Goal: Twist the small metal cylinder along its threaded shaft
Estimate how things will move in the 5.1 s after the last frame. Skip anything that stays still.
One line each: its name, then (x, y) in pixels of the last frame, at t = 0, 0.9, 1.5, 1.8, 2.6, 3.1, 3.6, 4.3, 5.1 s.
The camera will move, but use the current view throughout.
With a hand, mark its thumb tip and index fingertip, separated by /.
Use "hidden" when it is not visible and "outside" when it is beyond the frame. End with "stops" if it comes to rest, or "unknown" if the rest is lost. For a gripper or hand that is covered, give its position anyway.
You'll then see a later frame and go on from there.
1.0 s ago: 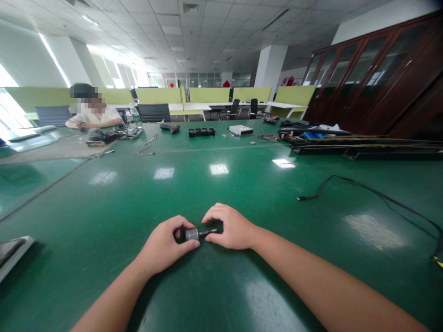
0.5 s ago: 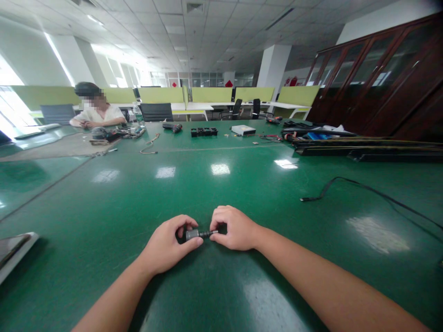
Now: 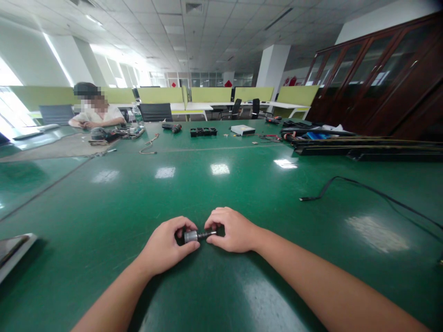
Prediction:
right hand: (210, 241)/(208, 233) (204, 241)/(200, 236) (206, 240)/(202, 237) (207, 239)/(203, 237) (209, 240)/(207, 237) (209, 240)/(210, 236) (213, 238)/(214, 235) (221, 233)/(221, 231) (214, 237)/(204, 227)

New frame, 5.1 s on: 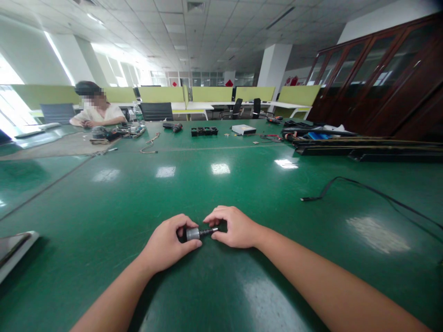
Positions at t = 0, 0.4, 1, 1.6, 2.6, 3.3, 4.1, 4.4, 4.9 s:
right hand: (214, 236)/(205, 226) (212, 235)/(213, 234) (212, 238)/(213, 236) (212, 238)/(214, 236) (207, 241)/(203, 237) (208, 240)/(205, 237) (212, 240)/(209, 237) stops

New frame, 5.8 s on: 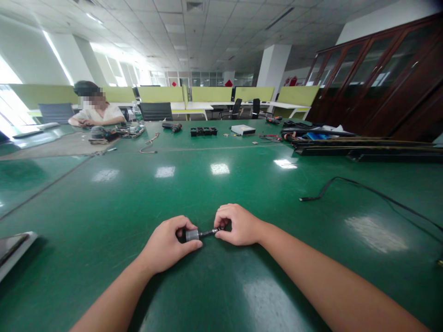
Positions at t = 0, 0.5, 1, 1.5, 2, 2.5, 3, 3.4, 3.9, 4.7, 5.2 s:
right hand: (219, 235)/(218, 232) (221, 233)/(220, 230) (212, 236)/(200, 224) (207, 236)/(203, 234) (207, 238)/(201, 233) (207, 237)/(201, 234) (207, 238)/(200, 234) (206, 238)/(199, 232) (205, 239)/(199, 233) (205, 238)/(201, 233) (205, 235)/(202, 232)

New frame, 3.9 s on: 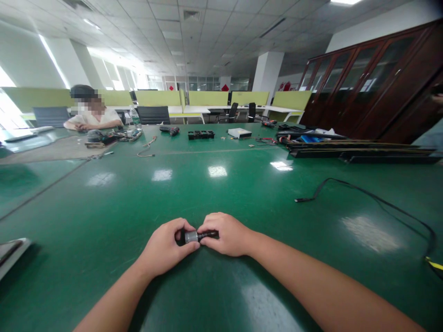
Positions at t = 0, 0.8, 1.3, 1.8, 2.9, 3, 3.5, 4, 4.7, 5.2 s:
right hand: (202, 242)/(197, 236) (203, 240)/(198, 236) (203, 237)/(200, 235) (204, 238)/(202, 235) (217, 231)/(216, 230) (216, 231)/(213, 230) (202, 236)/(198, 232) (202, 238)/(198, 235) stops

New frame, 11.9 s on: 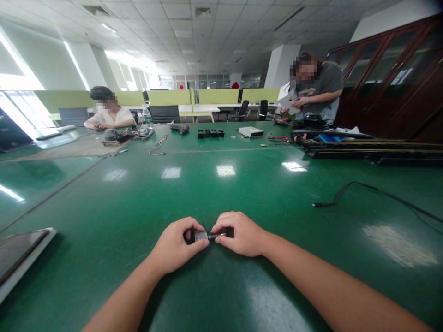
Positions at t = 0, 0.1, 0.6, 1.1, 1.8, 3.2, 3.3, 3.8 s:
right hand: (218, 240)/(212, 238) (217, 241)/(212, 239) (215, 243)/(209, 236) (214, 242)/(207, 234) (213, 242)/(209, 238) (219, 241)/(217, 239) (219, 241)/(218, 239) (230, 235)/(229, 235)

